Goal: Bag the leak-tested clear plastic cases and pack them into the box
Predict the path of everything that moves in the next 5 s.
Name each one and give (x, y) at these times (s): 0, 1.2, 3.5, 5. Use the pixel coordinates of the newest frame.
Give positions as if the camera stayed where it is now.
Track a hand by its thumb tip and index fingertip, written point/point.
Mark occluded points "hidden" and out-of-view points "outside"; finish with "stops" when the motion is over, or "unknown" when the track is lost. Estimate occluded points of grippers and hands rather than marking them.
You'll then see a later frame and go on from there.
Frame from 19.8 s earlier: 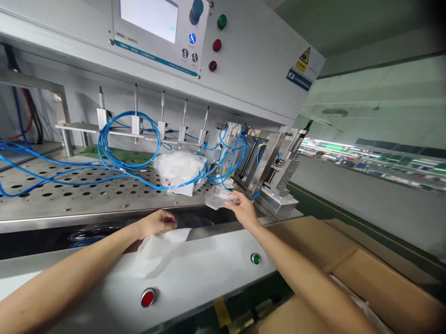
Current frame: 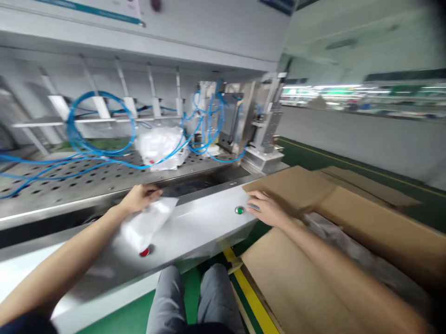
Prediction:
white translucent bag: (148, 224) (219, 213) hidden (190, 191)
left hand: (163, 193)/(159, 196) (195, 182)/(191, 181) unknown
right hand: (246, 208)/(245, 206) (238, 206)/(232, 209) (259, 195)/(255, 196) (266, 196)/(264, 200)

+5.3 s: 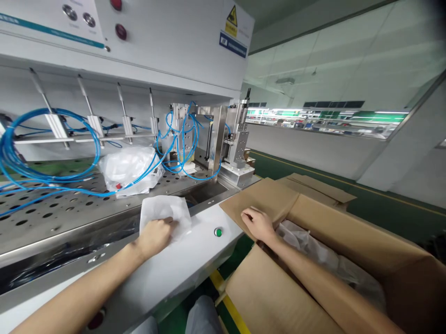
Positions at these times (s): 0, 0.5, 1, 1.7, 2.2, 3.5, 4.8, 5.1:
clear plastic case: hidden hidden hidden hidden hidden (236, 167) hidden (237, 155)
white translucent bag: (166, 216) (167, 216) (167, 216) (167, 216) (167, 216) (171, 216) (175, 217) (176, 216)
left hand: (164, 232)/(172, 231) (165, 233)/(174, 230) (165, 233)/(175, 230) (166, 233)/(175, 230) (166, 234)/(174, 232) (172, 233)/(179, 229) (175, 230)/(181, 228) (175, 230)/(181, 229)

